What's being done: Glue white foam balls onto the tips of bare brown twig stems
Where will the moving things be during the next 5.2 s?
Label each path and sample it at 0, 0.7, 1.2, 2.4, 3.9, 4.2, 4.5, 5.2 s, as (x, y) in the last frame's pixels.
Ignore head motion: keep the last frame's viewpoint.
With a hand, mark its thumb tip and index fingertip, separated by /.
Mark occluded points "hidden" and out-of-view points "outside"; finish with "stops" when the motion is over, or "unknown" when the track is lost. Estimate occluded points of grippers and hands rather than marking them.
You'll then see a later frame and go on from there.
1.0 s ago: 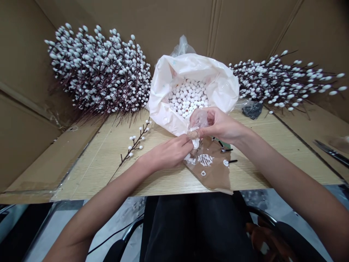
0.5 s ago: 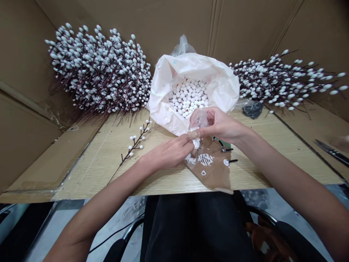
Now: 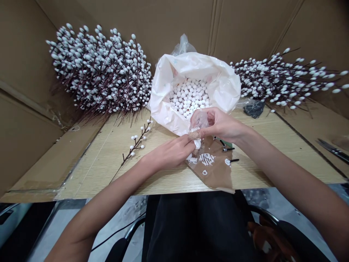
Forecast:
plastic piping bag of white glue: (196, 138) (195, 137) (194, 136) (192, 133) (191, 131) (190, 130) (191, 129) (195, 120)
left hand: (185, 150)/(191, 152) (181, 150)/(191, 150) (183, 145)/(188, 147) (177, 140)/(184, 144) (190, 135)/(187, 145) (189, 133)/(185, 143) (187, 131)/(185, 139) (195, 125)/(191, 136)
right hand: (193, 137)/(194, 128) (192, 139)/(194, 128) (192, 138)/(195, 127) (195, 126)/(192, 117) (198, 124)/(195, 114) (198, 126)/(196, 115) (199, 127)/(197, 115) (214, 117)/(201, 100)

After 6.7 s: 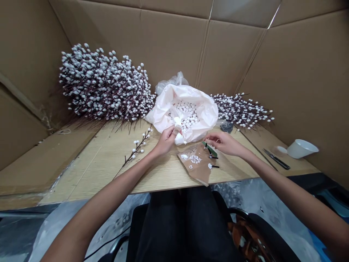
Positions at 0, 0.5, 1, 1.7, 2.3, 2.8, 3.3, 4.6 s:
short black stem piece: (214, 157) (214, 157) (215, 156) (213, 144) (192, 133) (190, 137) (187, 142) (189, 143)
right hand: (206, 141)/(204, 144) (216, 158)/(216, 157) (217, 155)/(219, 159) (216, 146)/(213, 142) (196, 136)/(195, 133) (193, 139)/(192, 137) (191, 143)/(189, 141) (192, 145)/(192, 142)

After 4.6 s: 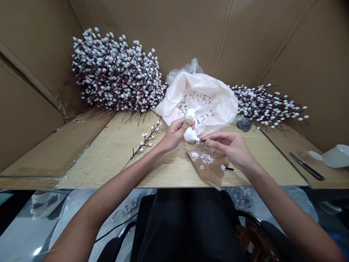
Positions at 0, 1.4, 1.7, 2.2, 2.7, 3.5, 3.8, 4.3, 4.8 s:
plastic piping bag of white glue: (190, 122) (193, 124) (201, 134) (196, 138) (192, 149) (197, 145) (189, 132) (206, 123) (209, 119)
short black stem piece: (202, 140) (206, 147) (211, 150) (209, 154) (213, 159) (216, 153) (222, 158) (242, 144) (245, 154)
left hand: (195, 121)/(193, 131) (198, 123)/(194, 134) (203, 135)/(200, 143) (196, 144)/(197, 151) (194, 153)/(196, 159) (199, 152)/(202, 157) (192, 136)/(193, 143) (208, 125)/(205, 133) (214, 121)/(209, 129)
right hand: (205, 143)/(205, 140) (209, 147)/(208, 147) (215, 151)/(211, 150) (216, 154)/(210, 155) (221, 159)/(214, 160) (228, 156)/(219, 154) (231, 159)/(224, 158) (245, 138)/(243, 144) (248, 148)/(247, 157)

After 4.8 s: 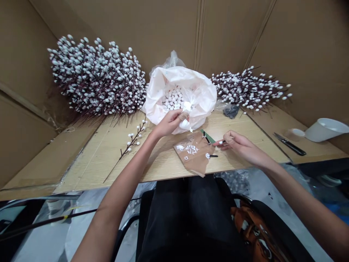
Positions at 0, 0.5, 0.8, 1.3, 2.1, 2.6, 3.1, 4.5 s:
plastic piping bag of white glue: (186, 113) (199, 104) (183, 117) (190, 132) (193, 134) (192, 134) (191, 133) (187, 131)
glue-smeared cardboard scrap: (195, 153) (203, 152) (204, 151) (206, 151) (206, 151) (206, 151) (206, 151) (209, 150)
short black stem piece: (223, 142) (216, 133) (213, 129) (207, 138) (201, 147) (201, 149) (201, 149) (204, 147)
left hand: (189, 114)/(188, 122) (203, 104)/(198, 115) (187, 117)/(186, 126) (191, 136)/(191, 143) (193, 139)/(194, 145) (192, 138)/(195, 143) (191, 137)/(193, 143) (190, 135)/(190, 142)
right hand: (224, 136)/(227, 144) (216, 127)/(216, 133) (213, 125)/(213, 129) (210, 134)/(210, 135) (206, 143)/(200, 146) (205, 143)/(201, 148) (206, 143)/(201, 149) (206, 141)/(205, 146)

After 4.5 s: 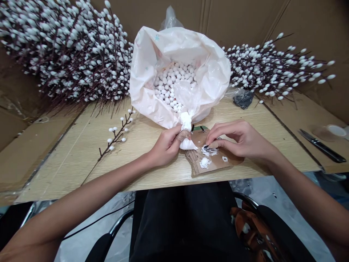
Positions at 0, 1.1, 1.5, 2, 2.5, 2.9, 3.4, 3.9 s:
plastic piping bag of white glue: (185, 127) (188, 128) (187, 126) (186, 124) (186, 123) (183, 120) (151, 105) (19, 103)
left hand: (189, 134)/(189, 142) (188, 134)/(189, 142) (186, 133)/(188, 141) (181, 132)/(185, 139) (181, 131)/(185, 139) (178, 127)/(182, 135) (134, 102)/(143, 114) outside
right hand: (211, 143)/(208, 149) (211, 148)/(204, 156) (208, 147)/(200, 154) (210, 149)/(202, 151) unknown

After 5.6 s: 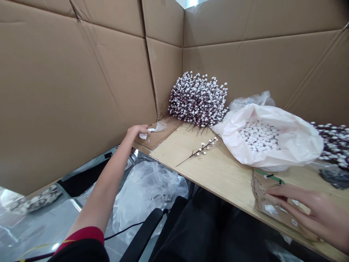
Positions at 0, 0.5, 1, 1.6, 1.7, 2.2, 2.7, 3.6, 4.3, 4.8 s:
glue-smeared cardboard scrap: (281, 205) (281, 205) (281, 205) (281, 205) (281, 205) (281, 205) (282, 198) (294, 201) (296, 196) (305, 195)
short black stem piece: hidden hidden hidden (299, 189) (299, 189) (299, 189) (302, 194) outside (323, 234) (306, 216)
left hand: (152, 133)/(150, 132) (157, 130)/(153, 130) (306, 227)/(282, 219) (255, 157)/(260, 157) (257, 160)/(262, 159) (251, 170)/(265, 173) (252, 171)/(265, 177) (281, 173)/(311, 192) (297, 174)/(312, 188) (309, 177)/(325, 193)
right hand: (277, 196)/(265, 198) (275, 195)/(261, 196) (306, 192)/(299, 185) (304, 180)/(296, 179) (303, 179)/(295, 180) (306, 186)/(296, 184) (308, 197)/(302, 196) outside (335, 236)/(332, 241) (317, 218)/(315, 223)

